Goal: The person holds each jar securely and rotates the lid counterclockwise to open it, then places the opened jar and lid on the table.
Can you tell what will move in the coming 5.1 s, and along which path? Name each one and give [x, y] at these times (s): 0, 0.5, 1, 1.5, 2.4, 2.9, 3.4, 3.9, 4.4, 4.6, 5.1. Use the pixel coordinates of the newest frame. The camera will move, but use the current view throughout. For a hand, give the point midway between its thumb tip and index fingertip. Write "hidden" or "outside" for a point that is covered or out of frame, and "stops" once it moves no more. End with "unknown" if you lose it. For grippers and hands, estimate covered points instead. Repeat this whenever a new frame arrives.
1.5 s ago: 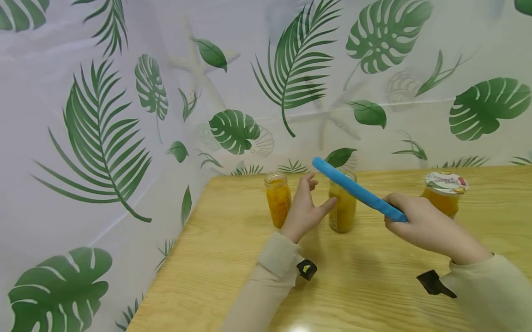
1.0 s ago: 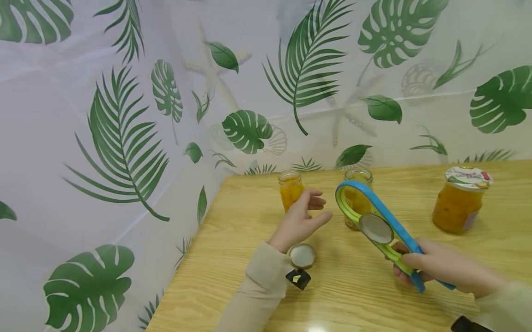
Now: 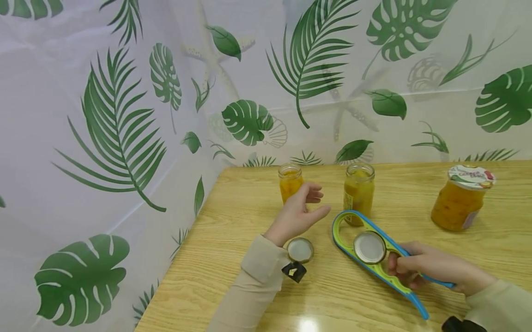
blue and green jar opener: [382, 255] [381, 258] [379, 258] [378, 260] [375, 236] [408, 191] [471, 167] [495, 168] [529, 160] [531, 159] [514, 156]
wide glass jar of orange fruit: [458, 205] [458, 205] [458, 205] [458, 205] [458, 205] [458, 205] [458, 205] [458, 205] [478, 205] [480, 205] [486, 220]
white lid with fruit print: [471, 176] [471, 176] [471, 176] [471, 176] [471, 176] [471, 176] [471, 176] [471, 176] [470, 178] [470, 179] [475, 192]
left hand: [330, 194] [330, 196] [332, 197] [332, 197] [326, 191] [341, 193] [397, 201] [441, 193] [458, 192] [464, 192] [472, 207]
right hand: [392, 261] [390, 258] [390, 258] [390, 259] [395, 246] [419, 213] [467, 191] [497, 189] [526, 183] [529, 184] [523, 178]

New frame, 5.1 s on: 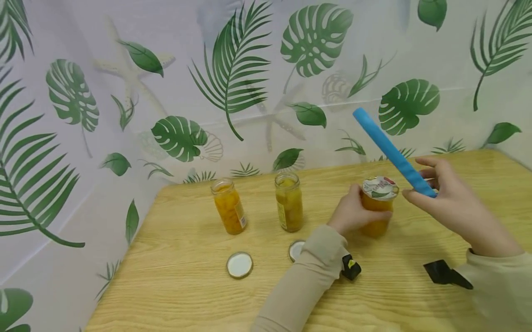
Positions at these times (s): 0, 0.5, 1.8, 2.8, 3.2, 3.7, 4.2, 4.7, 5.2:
blue and green jar opener: [397, 156] [382, 166] [340, 207] [343, 208] [349, 211] [355, 216] [360, 224] stops
wide glass jar of orange fruit: [377, 212] [368, 221] [303, 238] [305, 239] [310, 246] [313, 252] [317, 261] stops
white lid with fruit print: [380, 187] [371, 195] [307, 200] [309, 201] [314, 207] [319, 213] [324, 223] stops
left hand: [379, 200] [378, 208] [318, 211] [321, 212] [327, 218] [330, 226] [333, 236] stops
right hand: [405, 173] [395, 181] [363, 210] [368, 212] [374, 213] [379, 216] [384, 218] stops

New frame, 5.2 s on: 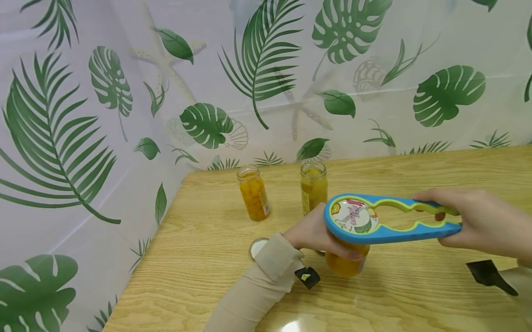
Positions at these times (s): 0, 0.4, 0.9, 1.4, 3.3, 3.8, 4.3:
blue and green jar opener: [392, 219] [399, 212] [403, 208] [404, 209] hidden hidden [450, 264]
wide glass jar of orange fruit: [347, 254] [352, 251] [364, 252] [366, 253] [381, 199] [385, 193] [389, 191]
white lid with fruit print: [353, 216] [359, 208] [363, 204] [364, 206] hidden hidden [406, 232]
left hand: [363, 230] [368, 228] [378, 226] [379, 228] [382, 191] [385, 186] [377, 195]
right hand: [420, 215] [426, 211] [431, 208] [432, 209] unknown

